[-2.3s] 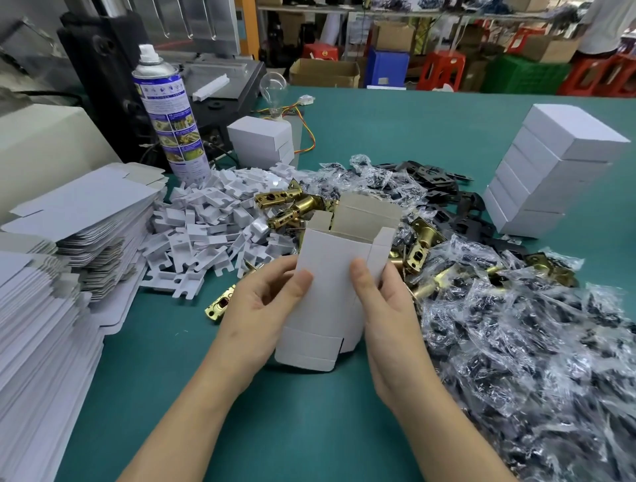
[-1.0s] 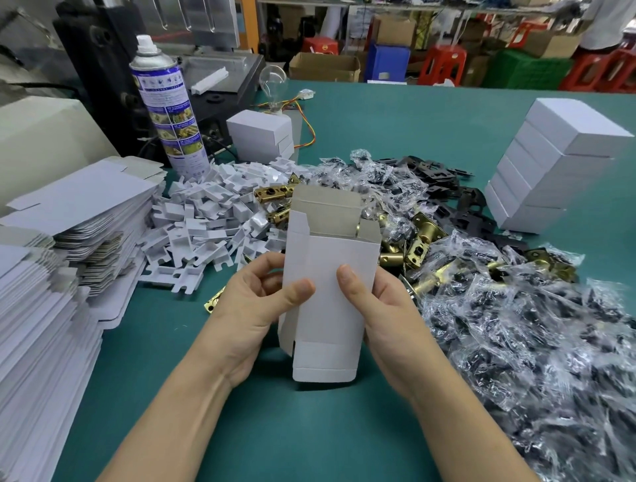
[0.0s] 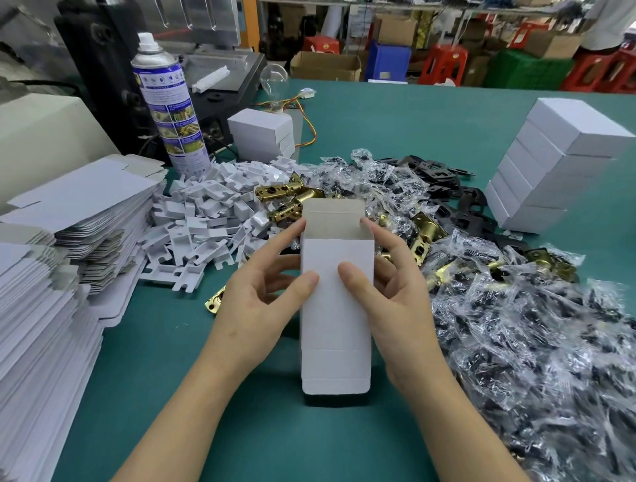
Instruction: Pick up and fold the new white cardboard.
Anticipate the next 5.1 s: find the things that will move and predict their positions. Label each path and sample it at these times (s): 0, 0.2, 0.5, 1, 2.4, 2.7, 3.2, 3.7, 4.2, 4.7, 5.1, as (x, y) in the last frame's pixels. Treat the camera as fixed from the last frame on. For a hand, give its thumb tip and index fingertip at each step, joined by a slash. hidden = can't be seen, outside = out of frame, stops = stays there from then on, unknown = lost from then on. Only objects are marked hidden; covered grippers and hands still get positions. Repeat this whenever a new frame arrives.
white cardboard box: (337, 298) (334, 309) (324, 339) (317, 347) (320, 354) (339, 360) (355, 373) (336, 337) (337, 335) (332, 344) (335, 342)
left hand: (313, 272)/(304, 214) (310, 273)/(316, 244) (310, 272)/(319, 269) (318, 278)/(325, 276) (300, 256)/(312, 264) (311, 268)/(311, 284) (322, 285)/(326, 299) (296, 261)/(311, 246) (296, 263)/(309, 248) (295, 261)/(305, 257) (294, 260)/(311, 250)
right hand: (342, 265)/(362, 223) (339, 269)/(342, 249) (353, 253)/(345, 289) (348, 277)/(342, 254) (328, 280)/(330, 265) (332, 279)/(327, 277) (331, 288)/(330, 275) (328, 283)/(330, 265) (332, 282)/(329, 266) (323, 290)/(321, 273) (327, 281)/(324, 250)

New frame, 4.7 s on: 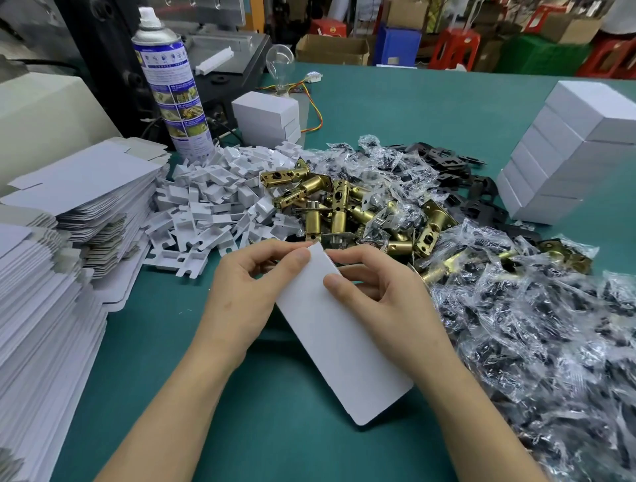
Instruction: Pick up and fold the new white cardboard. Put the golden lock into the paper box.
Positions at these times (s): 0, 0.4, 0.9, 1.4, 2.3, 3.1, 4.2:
white cardboard box: (338, 333) (341, 330) (346, 336) (349, 339) (317, 284) (324, 271) (321, 281)
golden lock latch: (212, 290) (212, 290) (212, 290) (212, 290) hidden (242, 272) (371, 204)
left hand: (301, 247)/(310, 243) (300, 247)/(317, 237) (301, 256)/(321, 246) (312, 262)/(334, 251) (292, 265)/(309, 263) (241, 297)/(221, 280) (372, 189)/(315, 159)
right hand: (329, 278)/(327, 260) (333, 268)/(331, 237) (332, 271)/(331, 238) (337, 272)/(337, 249) (328, 294)/(325, 246) (336, 302)/(340, 276) (329, 305)/(340, 279)

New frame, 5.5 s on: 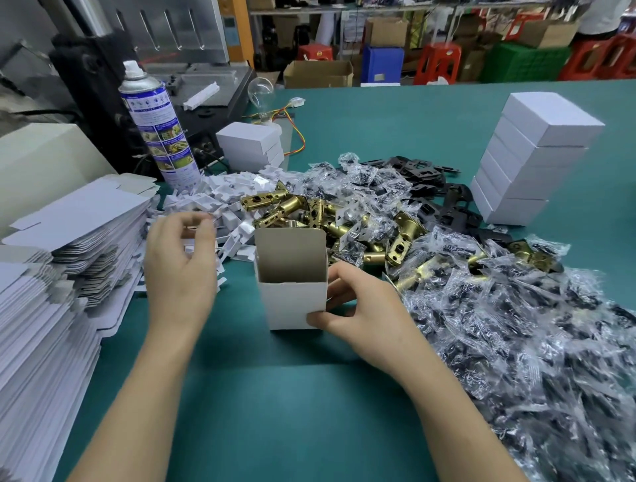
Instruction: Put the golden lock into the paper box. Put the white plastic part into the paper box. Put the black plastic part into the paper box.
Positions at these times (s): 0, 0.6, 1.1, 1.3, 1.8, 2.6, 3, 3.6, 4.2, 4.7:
white cardboard box: (293, 286) (290, 292) (293, 291) (293, 290) (301, 295) (304, 294) (293, 277) (288, 279) (299, 282) (310, 288)
white plastic part: hidden (206, 285) (217, 239) (201, 224) (296, 267) (311, 267) (315, 267) hidden hidden hidden
left hand: (203, 220)/(212, 220) (222, 287)/(206, 273) (226, 248)/(218, 219) (205, 222)/(195, 209) (314, 266)/(295, 261) (306, 262)/(302, 267) (305, 274)/(266, 210) (312, 299)/(296, 259) (321, 320)/(312, 287) (322, 327)/(318, 293)
right hand: (309, 319)/(317, 294) (305, 323)/(303, 294) (306, 320)/(297, 287) (305, 319)/(297, 287) (306, 318)/(300, 289) (307, 318)/(300, 287) (307, 314)/(301, 281) (306, 303)/(305, 276) (374, 249)/(356, 223) (434, 220)/(449, 223)

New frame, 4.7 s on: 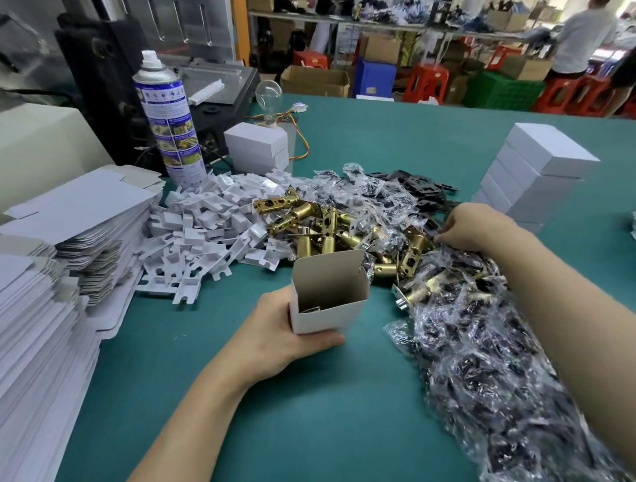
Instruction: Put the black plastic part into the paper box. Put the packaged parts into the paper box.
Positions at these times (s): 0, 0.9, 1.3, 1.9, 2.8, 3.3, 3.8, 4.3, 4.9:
white cardboard box: (328, 296) (327, 294) (325, 290) (320, 285) (317, 291) (322, 287) (323, 289) (324, 291) (321, 297)
black plastic plate: hidden (452, 203) (396, 201) (358, 238) hidden hidden hidden hidden hidden
small clear bag of parts: hidden hidden hidden hidden hidden hidden (422, 318) (410, 286) (339, 267)
left hand: (340, 337)/(336, 302) (342, 333)/(338, 301) (342, 324)/(336, 283) (341, 316)/(330, 274) (337, 320)/(330, 274) (340, 322)/(333, 282) (339, 325)/(337, 287) stops
right hand: (439, 236)/(453, 239) (467, 191)/(464, 204) (417, 193)/(403, 177) (367, 234)/(363, 229) (319, 249)/(330, 252) (402, 220)/(400, 221) (412, 325)/(408, 297) (398, 262)/(394, 254) (334, 260)/(337, 256)

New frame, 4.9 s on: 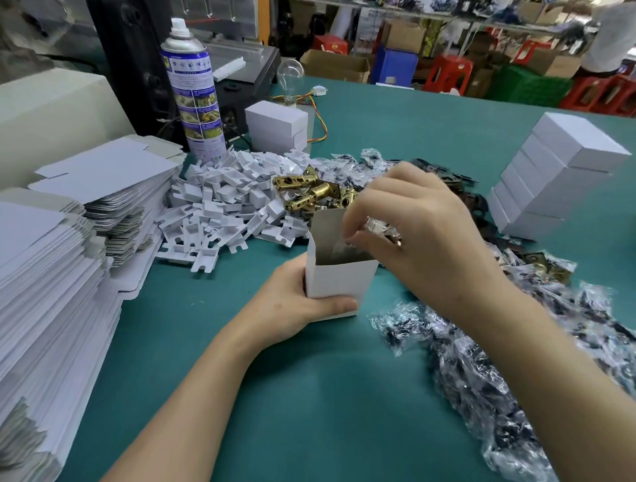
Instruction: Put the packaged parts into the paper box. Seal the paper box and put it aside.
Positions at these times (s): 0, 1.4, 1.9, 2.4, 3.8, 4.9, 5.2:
left hand: (356, 301)/(352, 264) (331, 248)/(330, 259) (328, 239)/(339, 221) (346, 273)/(347, 230) (324, 234)/(335, 230) (331, 245)/(338, 241) (329, 251)/(337, 238)
right hand: (355, 234)/(359, 230) (365, 247)/(373, 236) (364, 237)/(362, 237) (370, 239)/(350, 241) (359, 240)/(350, 236) (354, 256)/(344, 244) (349, 256)/(343, 246)

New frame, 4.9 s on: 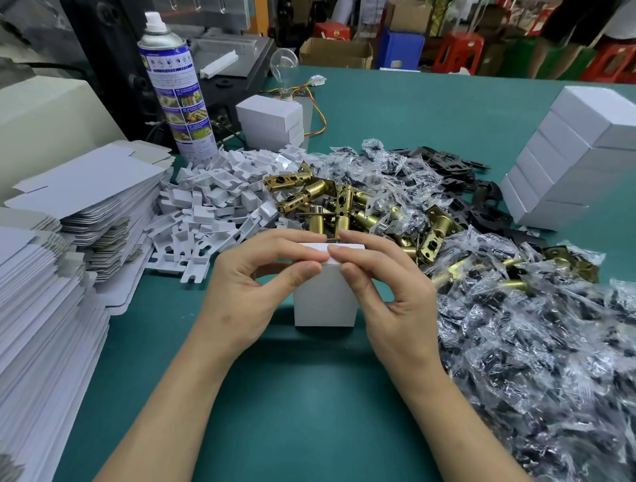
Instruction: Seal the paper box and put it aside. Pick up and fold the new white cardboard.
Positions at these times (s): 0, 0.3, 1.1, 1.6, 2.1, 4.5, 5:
white cardboard box: (326, 286) (327, 286) (309, 228) (282, 100) (267, 99) (267, 87) (267, 87)
flat white cardboard box blank: (90, 178) (90, 178) (90, 178) (90, 178) (90, 178) (294, 252) (348, 276)
left hand: (318, 254)/(327, 248) (316, 260)/(325, 245) (225, 217)/(254, 212) (262, 222)/(281, 210) (263, 220)/(282, 207) (261, 226)/(281, 218) (329, 252)/(323, 221)
right hand: (347, 263)/(336, 249) (342, 263)/(335, 252) (296, 262)/(338, 208) (269, 103)/(305, 79) (257, 113)/(287, 88) (361, 265)/(346, 241) unknown

